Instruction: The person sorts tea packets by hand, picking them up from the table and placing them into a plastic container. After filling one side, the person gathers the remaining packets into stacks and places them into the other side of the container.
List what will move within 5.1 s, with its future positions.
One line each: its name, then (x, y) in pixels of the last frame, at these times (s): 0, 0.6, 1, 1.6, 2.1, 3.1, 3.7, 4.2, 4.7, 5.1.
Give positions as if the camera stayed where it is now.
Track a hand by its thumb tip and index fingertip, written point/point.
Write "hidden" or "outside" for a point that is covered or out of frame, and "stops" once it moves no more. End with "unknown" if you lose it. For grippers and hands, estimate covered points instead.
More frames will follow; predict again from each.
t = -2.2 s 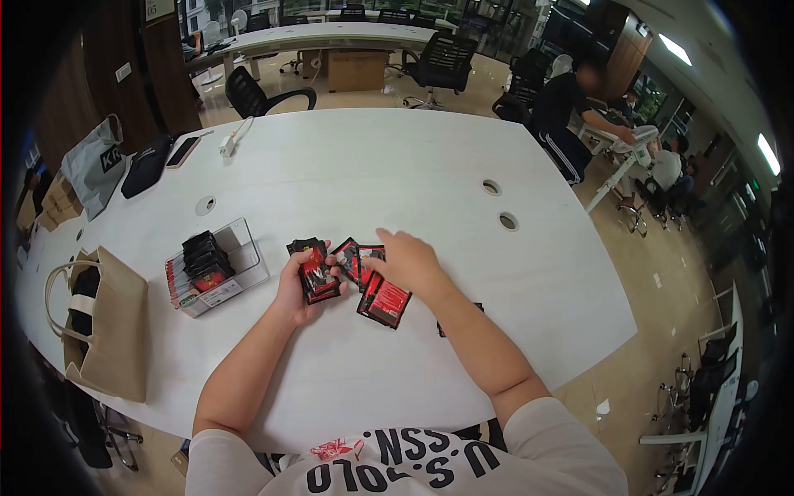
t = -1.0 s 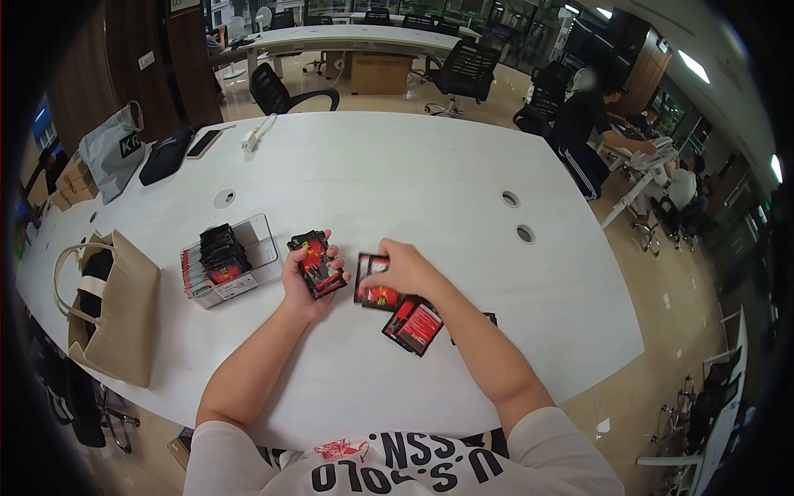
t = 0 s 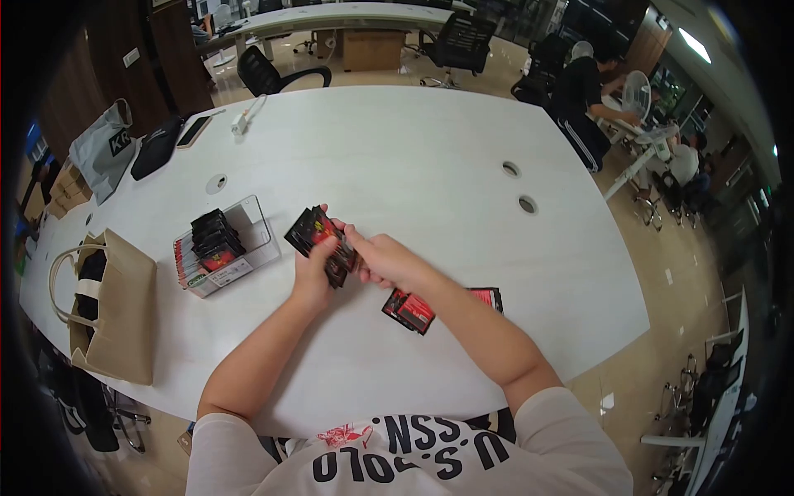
stack of red and black tea packets: (321, 244) (329, 248) (351, 295) (339, 252) (333, 269) (343, 256) (339, 255) (340, 266) (346, 260) (348, 256)
pair of red and black tea packets: (409, 310) (397, 294) (371, 271) (359, 223) (332, 260) hidden hidden hidden hidden hidden
red and black tea packet: (485, 299) (485, 299) (485, 299) (485, 299) (485, 299) (363, 244) (331, 251) hidden hidden hidden
left hand: (335, 238)/(325, 208) (325, 228)/(347, 221) (356, 258)/(387, 272) (330, 230)/(356, 229) (317, 233)/(355, 238) (331, 241)/(362, 234) (339, 254)/(357, 236) (340, 253)/(364, 248) (344, 231)/(369, 243) (353, 237)/(350, 246)
right hand: (345, 239)/(354, 266) (402, 299)/(398, 281) (371, 269)/(364, 254) (368, 234)/(373, 228) (355, 282)/(349, 268) (404, 234)/(375, 231) (349, 299)/(337, 224) (349, 299)/(324, 226) (341, 300)/(339, 216) (339, 295)/(346, 220)

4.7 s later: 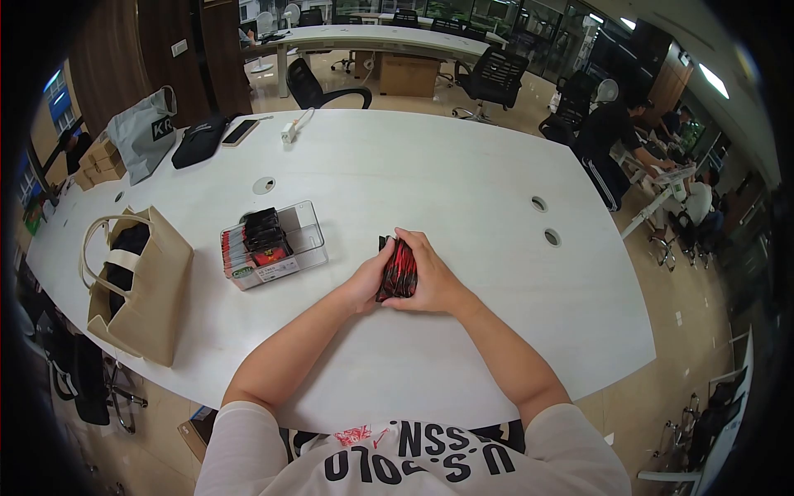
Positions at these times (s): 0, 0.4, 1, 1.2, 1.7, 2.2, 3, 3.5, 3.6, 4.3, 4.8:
stack of red and black tea packets: (397, 269) (397, 267) (393, 265) (391, 265) (394, 266) (393, 271) (400, 271) (390, 274) (392, 276) (388, 276) (302, 204)
left hand: (397, 243)/(416, 257) (403, 250)/(396, 258) (391, 255)/(378, 252) (385, 254)/(378, 252) (390, 248)/(382, 256) (388, 248)/(386, 241) (386, 300)/(395, 237) (399, 299)/(358, 236) (394, 305)/(366, 239) (384, 311)/(374, 251) (271, 271)/(222, 207)
right hand: (389, 304)/(399, 228) (385, 301)/(401, 234) (386, 299)/(403, 231) (385, 299)/(402, 231) (386, 300)/(400, 232) (385, 301)/(396, 234) (397, 302)/(409, 235) (398, 305)/(403, 256) (401, 307)/(403, 260) (393, 301)/(394, 261) (323, 222)/(314, 183)

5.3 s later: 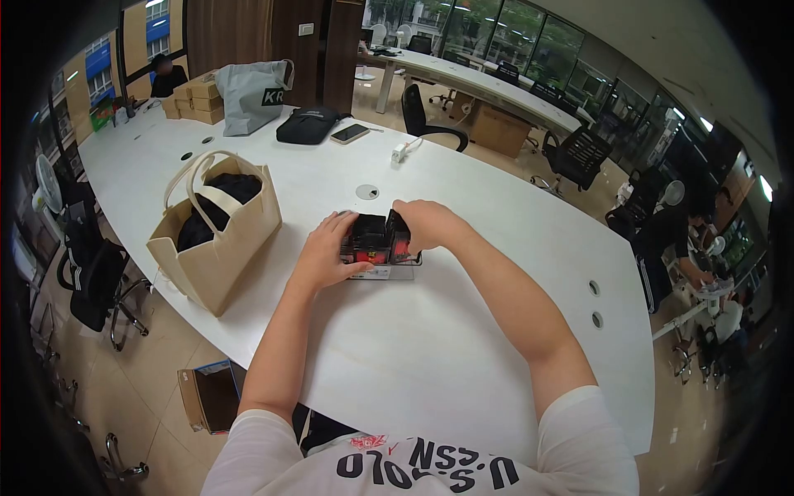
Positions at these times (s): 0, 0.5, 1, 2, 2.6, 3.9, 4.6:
left hand: (371, 270)/(356, 214) (373, 269)/(358, 215) (373, 270)/(362, 218) (368, 253)/(368, 247) (392, 261)/(391, 209) (378, 284)/(387, 211) (349, 284)/(341, 226)
right hand: (414, 250)/(404, 220) (407, 262)/(397, 211) (406, 259)/(401, 222) (402, 259)/(404, 218) (417, 251)/(416, 238) (391, 277)/(399, 224) (410, 301)/(426, 268)

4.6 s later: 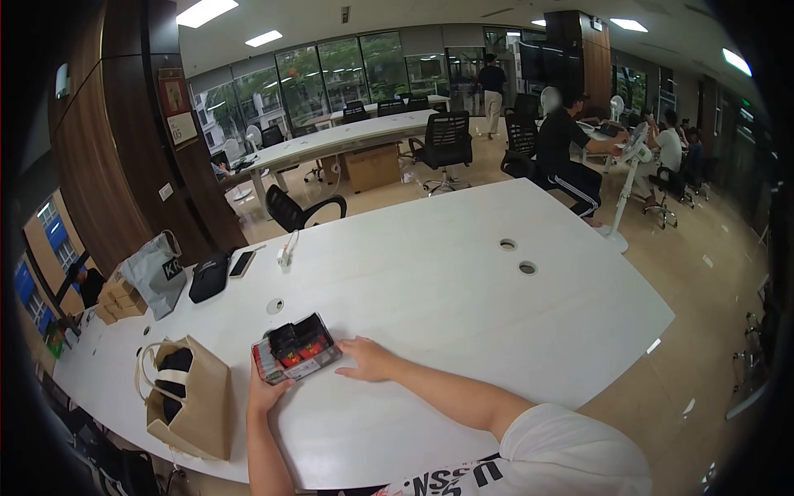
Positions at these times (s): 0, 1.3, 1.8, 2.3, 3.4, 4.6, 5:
clear plastic container of packets: (296, 350) (294, 352) (294, 352) (294, 352) (294, 352) (292, 348) (238, 349)
left hand: (294, 385)/(262, 347) (302, 430)/(274, 417) outside outside unknown
right hand: (339, 371)/(337, 340) outside (614, 317)/(632, 303) outside outside (436, 317)/(458, 287) (308, 449)/(305, 406)

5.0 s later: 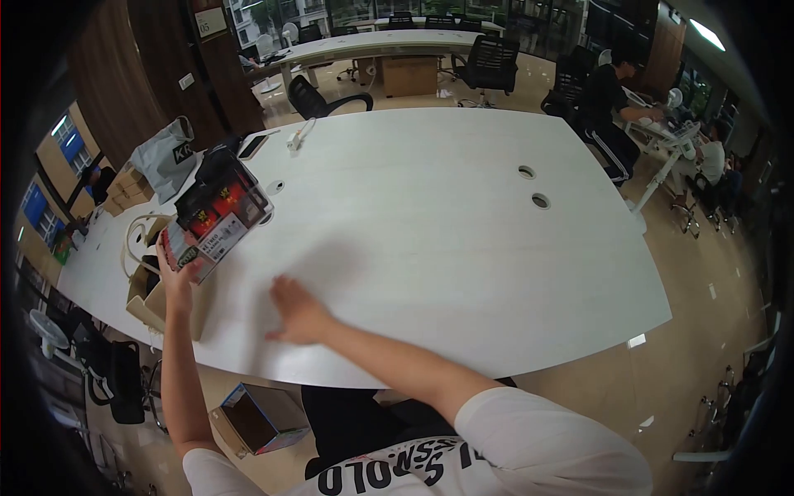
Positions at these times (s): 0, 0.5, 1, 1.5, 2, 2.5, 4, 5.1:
clear plastic container of packets: (217, 217) (156, 275) (146, 330) (181, 351) (176, 385) (167, 423) (187, 410) (203, 383)
left hand: (194, 262)/(170, 228) (137, 330)/(108, 286) (141, 393)/(106, 345) (178, 416)/(149, 385) (184, 451)/(160, 424) (180, 481)/(167, 457) (199, 468)/(161, 454) (215, 431)/(168, 410)
right hand: (270, 335)/(278, 289) (223, 450)/(226, 441) (323, 297)/(325, 288) (469, 194)/(501, 181) (252, 286)/(265, 245) (250, 398)/(229, 365) (263, 242)/(273, 211) (387, 240)/(397, 216)

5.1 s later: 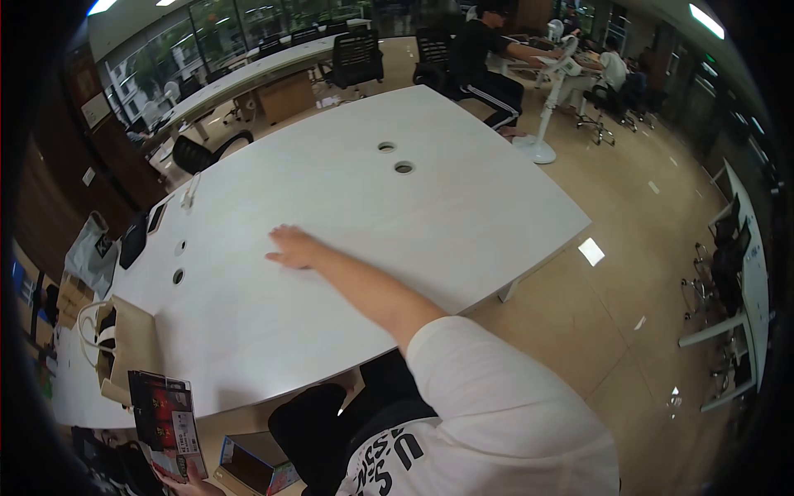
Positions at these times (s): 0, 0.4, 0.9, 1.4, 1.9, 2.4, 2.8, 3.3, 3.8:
clear plastic container of packets: (166, 425) (190, 373) (207, 339) (234, 390) (234, 390) (234, 390) (206, 354) (180, 312) (162, 277)
left hand: (184, 460)/(153, 460) (195, 401)/(167, 399) (212, 368)/(178, 363) (338, 392)/(296, 338) (589, 320)/(588, 337) (626, 375)/(636, 353) (609, 323)/(613, 339) (601, 263)/(607, 287) (197, 311)/(175, 306)
right hand: (268, 257)/(272, 233) (541, 211)/(554, 203) (638, 270)/(604, 252) (597, 322)/(560, 313) (621, 375)/(617, 345) (642, 396)/(636, 365) (624, 360)/(604, 343) (588, 373)/(585, 375) (568, 365)/(570, 362)

